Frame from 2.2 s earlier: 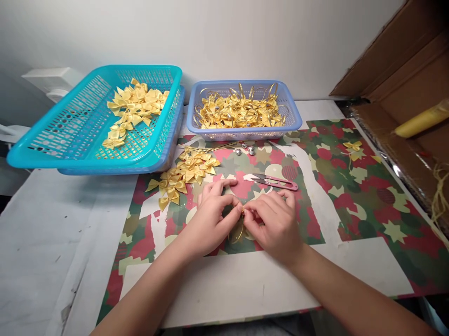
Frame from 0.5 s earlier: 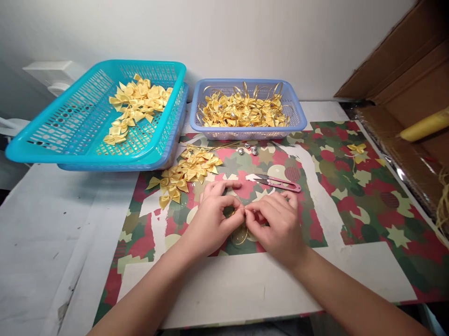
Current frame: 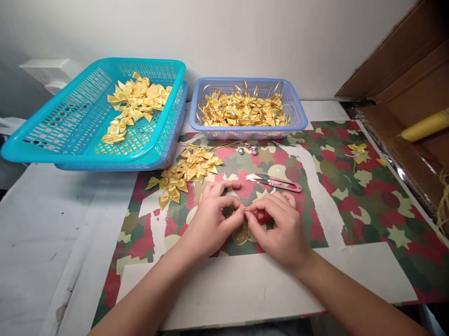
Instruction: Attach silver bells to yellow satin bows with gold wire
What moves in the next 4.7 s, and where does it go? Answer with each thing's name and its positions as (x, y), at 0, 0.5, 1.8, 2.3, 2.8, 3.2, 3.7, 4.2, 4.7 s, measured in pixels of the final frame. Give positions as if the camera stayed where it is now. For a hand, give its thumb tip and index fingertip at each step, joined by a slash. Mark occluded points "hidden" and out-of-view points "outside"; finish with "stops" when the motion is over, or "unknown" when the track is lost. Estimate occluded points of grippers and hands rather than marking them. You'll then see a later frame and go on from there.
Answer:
yellow satin bow with gold wire loop and bell: (241, 220) (240, 221) (241, 220) (241, 220) (240, 217) (240, 217) (238, 213) (240, 210) (237, 211)
left hand: (242, 208)/(245, 218) (242, 208)/(244, 217) (241, 208)/(246, 217) (241, 207)/(245, 216) (239, 205)/(242, 214) (237, 205)/(246, 210) (239, 207)/(242, 214) (233, 205)/(234, 211) (237, 207)/(243, 211)

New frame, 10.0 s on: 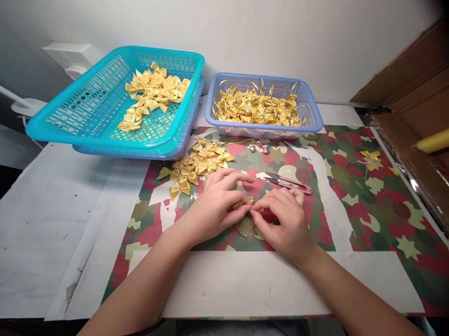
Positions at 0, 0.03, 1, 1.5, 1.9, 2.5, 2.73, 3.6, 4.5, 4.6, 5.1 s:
left hand: (249, 203)/(248, 211) (250, 204)/(248, 211) (248, 202)/(247, 211) (240, 203)/(246, 208) (246, 207)/(252, 209) (242, 203)/(248, 206) (244, 207)/(251, 209) (241, 203)/(244, 210) stops

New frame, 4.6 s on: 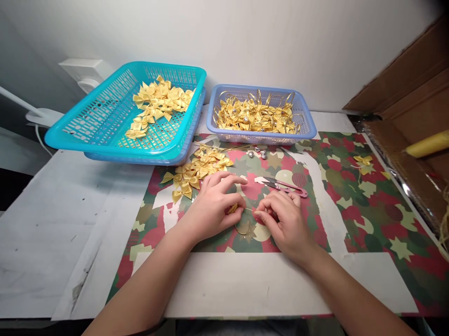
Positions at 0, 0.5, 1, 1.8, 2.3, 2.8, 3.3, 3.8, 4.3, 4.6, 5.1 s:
yellow satin bow with gold wire loop and bell: (237, 210) (238, 211) (240, 210) (244, 226) (254, 198) (255, 204) (254, 208) (257, 210) (261, 213) stops
left hand: (240, 206)/(241, 212) (242, 206)/(244, 212) (241, 209)/(248, 206) (249, 209)/(235, 219) (250, 195)/(241, 203) (248, 206)/(253, 203) (248, 209)/(256, 207) (253, 213)/(257, 214) (251, 210)/(262, 211) stops
right hand: (258, 208)/(261, 217) (251, 209)/(252, 214) (255, 208)/(254, 218) (273, 198)/(265, 207) (263, 210)/(264, 215) (265, 210)/(262, 219) (266, 210)/(261, 220) (265, 214)/(265, 224) (266, 216)/(271, 229) (264, 217)/(271, 228) (270, 216)/(275, 231)

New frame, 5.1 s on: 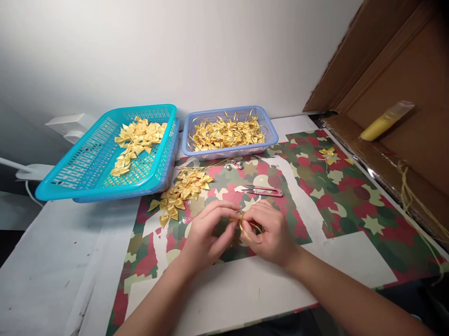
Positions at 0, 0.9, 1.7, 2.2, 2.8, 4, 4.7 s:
yellow satin bow with gold wire loop and bell: (241, 220) (230, 227) (234, 233) (231, 230) (234, 230) (236, 222) (239, 224)
left hand: (232, 222)/(238, 219) (227, 230)/(226, 243) (229, 234)/(225, 253) (228, 244)/(224, 247) (230, 230)/(225, 239) (233, 224)/(232, 236) (235, 224)/(235, 238)
right hand: (247, 221)/(252, 234) (236, 228)/(242, 240) (241, 233)/(249, 242) (241, 231)/(248, 239) (241, 231)/(250, 239) (245, 232)/(247, 233) (249, 227)/(253, 238)

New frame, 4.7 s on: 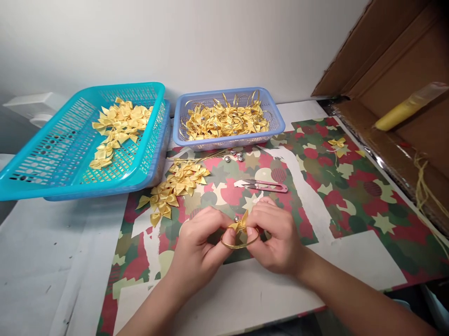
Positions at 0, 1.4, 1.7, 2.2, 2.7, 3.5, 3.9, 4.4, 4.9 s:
yellow satin bow with gold wire loop and bell: (239, 226) (236, 221) (234, 224) (239, 230) (238, 215) (240, 212) (237, 217) (242, 227) (241, 237)
left hand: (235, 227)/(235, 242) (226, 218)/(231, 236) (226, 215)/(231, 216) (244, 230)/(237, 230) (233, 221)/(234, 219) (233, 226)/(238, 217) (232, 224)/(237, 227) (238, 226)/(243, 226) (235, 226)/(237, 237)
right hand: (251, 230)/(256, 243) (246, 220)/(256, 235) (247, 220)/(253, 235) (250, 219)/(258, 230) (245, 225)/(245, 225) (243, 220)/(245, 223) (246, 220)/(249, 226) (244, 221)/(245, 231) (264, 209)/(260, 212)

